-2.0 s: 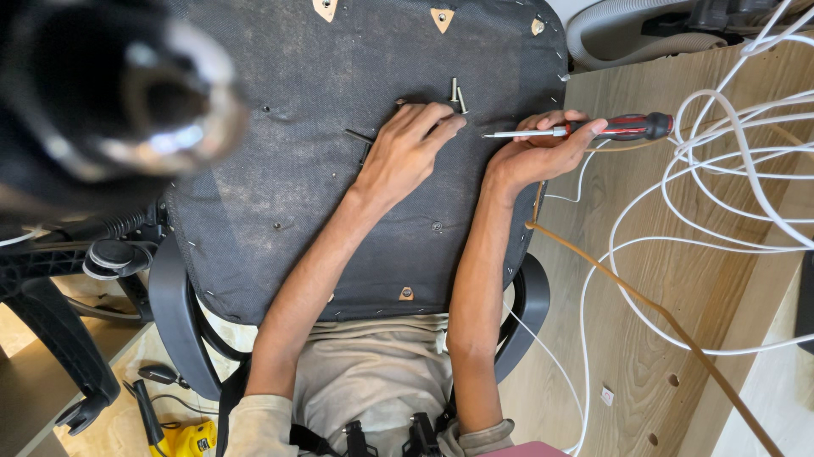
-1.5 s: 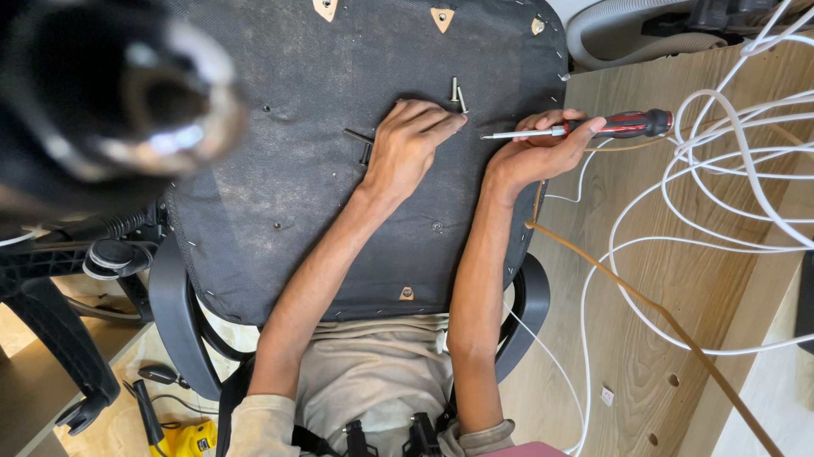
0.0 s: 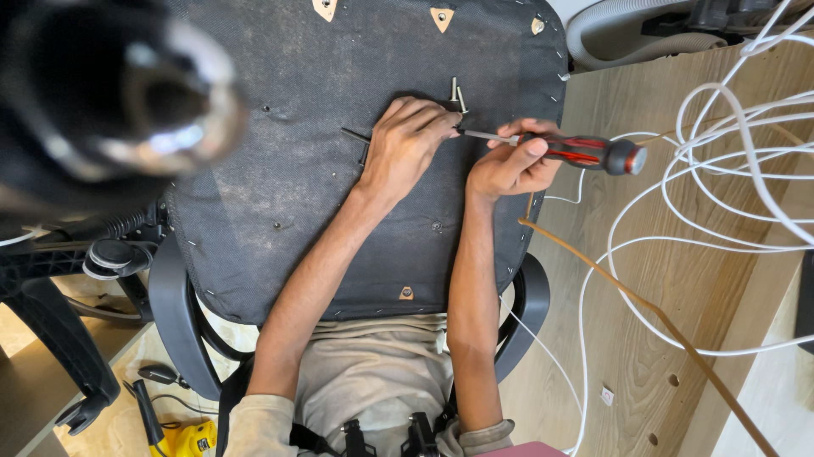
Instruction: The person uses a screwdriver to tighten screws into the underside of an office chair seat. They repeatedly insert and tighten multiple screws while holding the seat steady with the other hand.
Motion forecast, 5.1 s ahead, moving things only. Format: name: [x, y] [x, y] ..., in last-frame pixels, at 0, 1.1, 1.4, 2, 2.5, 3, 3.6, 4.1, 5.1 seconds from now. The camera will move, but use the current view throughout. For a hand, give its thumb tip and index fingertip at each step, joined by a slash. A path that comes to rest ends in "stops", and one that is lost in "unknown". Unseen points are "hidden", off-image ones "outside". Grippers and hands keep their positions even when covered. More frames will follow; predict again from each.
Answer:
red and black screwdriver: [560, 147] [523, 148] [505, 140] [489, 147] [498, 142] [492, 129] [480, 149] [491, 141] [500, 137]
right hand: [542, 145]/[532, 129] [486, 130]/[497, 121] [458, 143]/[487, 113] [478, 149]/[478, 113] [465, 165]/[504, 123] [481, 151]/[472, 107] [442, 163]/[468, 121] [473, 155]/[478, 118] [461, 143]/[466, 108]

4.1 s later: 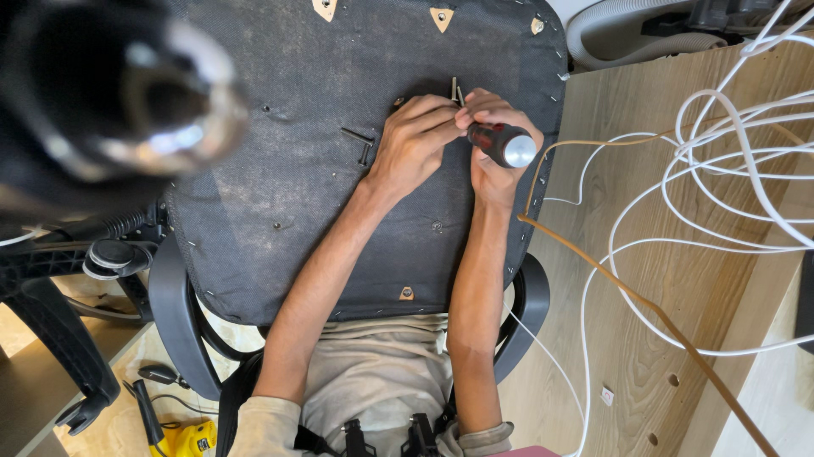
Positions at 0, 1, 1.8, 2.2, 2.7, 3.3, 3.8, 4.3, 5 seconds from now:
red and black screwdriver: [493, 140] [502, 135] [509, 138] [505, 143] [519, 132] [497, 141] [517, 147] [523, 135] [500, 135]
left hand: [451, 130]/[465, 125] [447, 125]/[464, 121] [458, 125]/[463, 117] [450, 129]/[466, 124] [466, 134]/[469, 116] [447, 130]/[465, 127] [476, 135]/[470, 123] [467, 127]/[465, 115] [464, 126]/[465, 118]
right hand: [475, 153]/[480, 117] [463, 141]/[468, 107] [453, 140]/[473, 123] [472, 158]/[465, 114] [472, 142]/[481, 119] [477, 159]/[477, 114] [473, 157]/[509, 125] [512, 162]/[488, 100] [470, 153]/[495, 122]

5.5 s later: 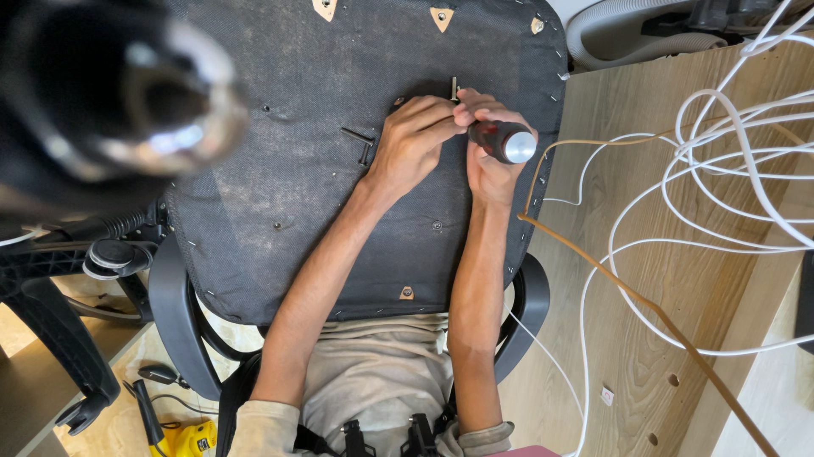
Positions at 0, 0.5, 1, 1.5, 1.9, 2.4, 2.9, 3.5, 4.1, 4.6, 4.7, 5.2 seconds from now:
red and black screwdriver: [493, 137] [503, 143] [496, 141] [510, 141] [502, 139] [499, 147] [497, 141] [514, 143] [514, 145] [503, 134] [503, 134] [506, 142]
left hand: [449, 127]/[467, 121] [467, 132]/[468, 122] [451, 123]/[464, 121] [469, 134]/[469, 122] [452, 126]/[465, 124] [469, 139]/[470, 118] [451, 127]/[467, 122] [474, 138]/[472, 119] [461, 129]/[467, 120] [450, 126]/[466, 122] [452, 126]/[466, 120] [470, 131]/[466, 119]
right hand: [472, 150]/[480, 115] [470, 161]/[495, 124] [485, 153]/[483, 114] [473, 156]/[509, 124] [491, 158]/[485, 115] [464, 162]/[496, 126] [479, 160]/[476, 117] [477, 154]/[509, 123] [463, 154]/[495, 114] [499, 155]/[484, 112] [485, 149]/[485, 111] [466, 159]/[498, 123]

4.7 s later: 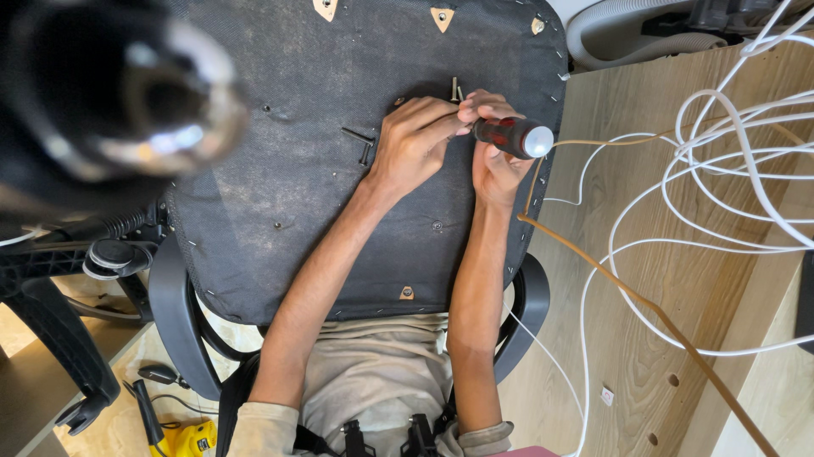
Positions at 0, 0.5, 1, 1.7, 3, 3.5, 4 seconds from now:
left hand: [451, 126]/[466, 121] [469, 131]/[466, 120] [451, 129]/[464, 125] [467, 132]/[461, 120] [452, 127]/[462, 122] [440, 127]/[461, 119] [468, 134]/[467, 121]
right hand: [484, 149]/[485, 111] [466, 160]/[497, 123] [469, 156]/[474, 114] [461, 151]/[498, 121] [457, 157]/[485, 123] [471, 145]/[477, 110] [462, 151]/[502, 125]

